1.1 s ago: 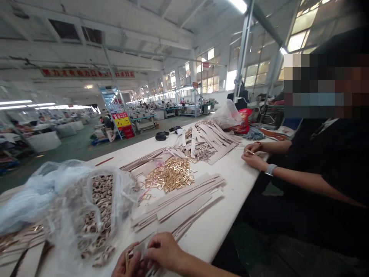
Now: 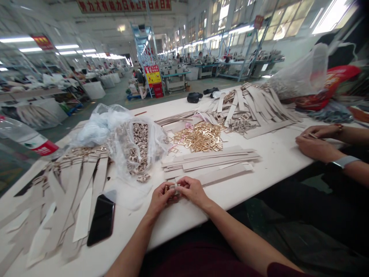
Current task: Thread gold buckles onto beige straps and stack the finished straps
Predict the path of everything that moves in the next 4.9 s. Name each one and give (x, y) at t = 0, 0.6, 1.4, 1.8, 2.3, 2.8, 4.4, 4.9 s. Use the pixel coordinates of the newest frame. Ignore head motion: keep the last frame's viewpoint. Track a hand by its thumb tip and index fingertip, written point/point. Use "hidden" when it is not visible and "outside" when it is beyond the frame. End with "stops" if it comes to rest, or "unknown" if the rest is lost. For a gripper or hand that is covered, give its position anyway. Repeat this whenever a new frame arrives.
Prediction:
beige strap with gold buckle: (205, 178) (206, 179) (212, 207) (232, 231) (223, 234) (223, 229) (170, 212) (141, 237)
small beige keeper loop: (176, 187) (179, 186) (190, 203) (190, 215) (189, 218) (189, 213) (140, 195) (91, 198)
left hand: (176, 189)/(175, 186) (178, 187)/(179, 183) (186, 199)/(182, 195) (188, 213)/(187, 211) (188, 213)/(185, 212) (189, 214)/(187, 202) (144, 193)/(147, 189) (93, 194)/(96, 193)
right hand: (176, 188)/(177, 185) (178, 193)/(173, 180) (198, 218)/(193, 202) (186, 227)/(182, 216) (189, 219)/(192, 217) (191, 214)/(194, 215) (175, 223)/(178, 222) (178, 236)/(177, 235)

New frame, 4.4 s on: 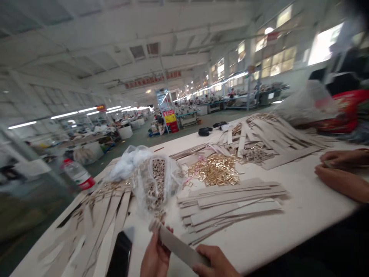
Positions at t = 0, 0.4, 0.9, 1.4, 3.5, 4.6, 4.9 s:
beige strap with gold buckle: (187, 255) outside outside hidden hidden hidden hidden
small beige keeper loop: (159, 229) (121, 228) (116, 216) hidden hidden hidden hidden
long beige strap: hidden hidden hidden hidden (256, 262) (265, 256) (316, 266)
left hand: (163, 228)/(166, 224) (124, 224)/(125, 224) (122, 222)/(120, 226) (160, 195)/(158, 193) (222, 234)/(221, 227) unknown
right hand: (193, 270)/(196, 270) outside outside outside/(196, 274) (236, 242)/(235, 253) (216, 232)/(217, 233) (292, 147)/(273, 159)

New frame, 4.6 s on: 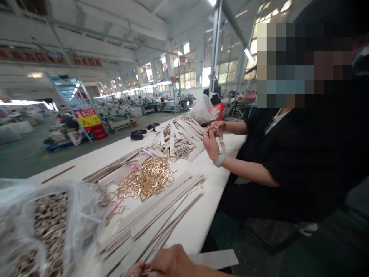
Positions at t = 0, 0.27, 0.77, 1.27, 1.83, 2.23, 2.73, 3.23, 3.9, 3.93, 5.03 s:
long beige strap: (199, 262) (227, 251) (228, 248) (194, 265) (196, 268) (197, 268) (188, 249) (196, 250) (189, 253) (189, 252) (193, 234)
small beige keeper loop: hidden hidden hidden hidden hidden hidden (129, 242) (133, 244) (139, 246) (140, 245) (174, 222)
right hand: (151, 276)/(153, 275) (200, 147)/(191, 160) (205, 135)/(197, 144) (154, 257)/(155, 262) outside outside (147, 251)/(145, 248) (155, 253)/(154, 249) (157, 262)/(156, 235) (158, 261)/(157, 234) (174, 227)/(169, 219)

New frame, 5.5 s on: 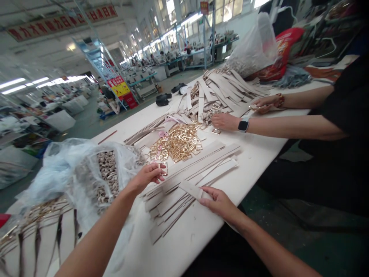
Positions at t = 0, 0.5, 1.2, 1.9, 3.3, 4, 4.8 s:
long beige strap: (222, 212) (216, 222) (224, 227) (222, 233) (231, 243) (234, 248) (229, 248)
small beige keeper loop: (201, 195) (194, 208) (202, 214) hidden hidden hidden hidden
gold rectangular buckle: (163, 168) (162, 199) (170, 209) (177, 214) (182, 214) (187, 214) (194, 221)
left hand: (164, 170)/(166, 169) (159, 201)/(166, 195) (168, 209)/(172, 207) (176, 213)/(181, 213) (180, 212)/(184, 213) (187, 213)/(190, 212) (190, 226)/(192, 220)
right hand: (201, 201)/(196, 191) (193, 220)/(188, 200) (203, 227)/(195, 205) (196, 222)/(193, 218) (191, 221)/(189, 222) (190, 216)/(197, 222) (199, 224)/(198, 225)

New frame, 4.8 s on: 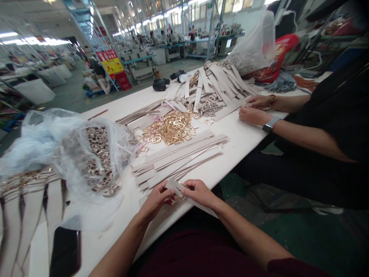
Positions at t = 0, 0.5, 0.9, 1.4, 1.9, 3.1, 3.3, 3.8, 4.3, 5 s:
long beige strap: (205, 208) (205, 210) (200, 215) (199, 219) (198, 226) (157, 179) (156, 182) (162, 178) (168, 172) (173, 171)
gold rectangular buckle: (179, 189) (181, 186) (177, 188) (171, 196) (163, 210) (124, 205) (127, 206) (126, 204) (130, 206) (133, 205)
small beige keeper loop: hidden hidden hidden hidden hidden hidden (110, 191) (119, 190) (145, 194) (147, 194)
left hand: (176, 191)/(177, 189) (178, 187)/(179, 186) (174, 187)/(176, 185) (162, 196)/(169, 187) (163, 204)/(159, 209) (131, 200)/(135, 200) (133, 201)/(137, 201) (132, 200)/(135, 199) (137, 202)/(138, 199) (140, 203)/(141, 198)
right hand: (183, 192)/(182, 194) (179, 187)/(183, 191) (177, 192)/(177, 195) (172, 202)/(177, 205) (169, 220)/(170, 214) (122, 186)/(121, 183) (111, 192)/(110, 192) (121, 188)/(126, 188) (145, 194)/(149, 192) (148, 192)/(148, 190)

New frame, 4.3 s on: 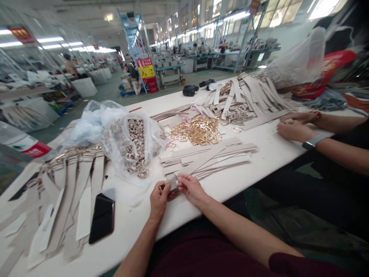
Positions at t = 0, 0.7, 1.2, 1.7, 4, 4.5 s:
long beige strap: (199, 165) (204, 165) (205, 167) (205, 165) (209, 163) (214, 168)
right hand: (177, 180)/(179, 179) (179, 179)/(178, 178) (179, 183)/(177, 182) (178, 186)/(174, 180) (183, 184)/(183, 182) (179, 188)/(181, 184)

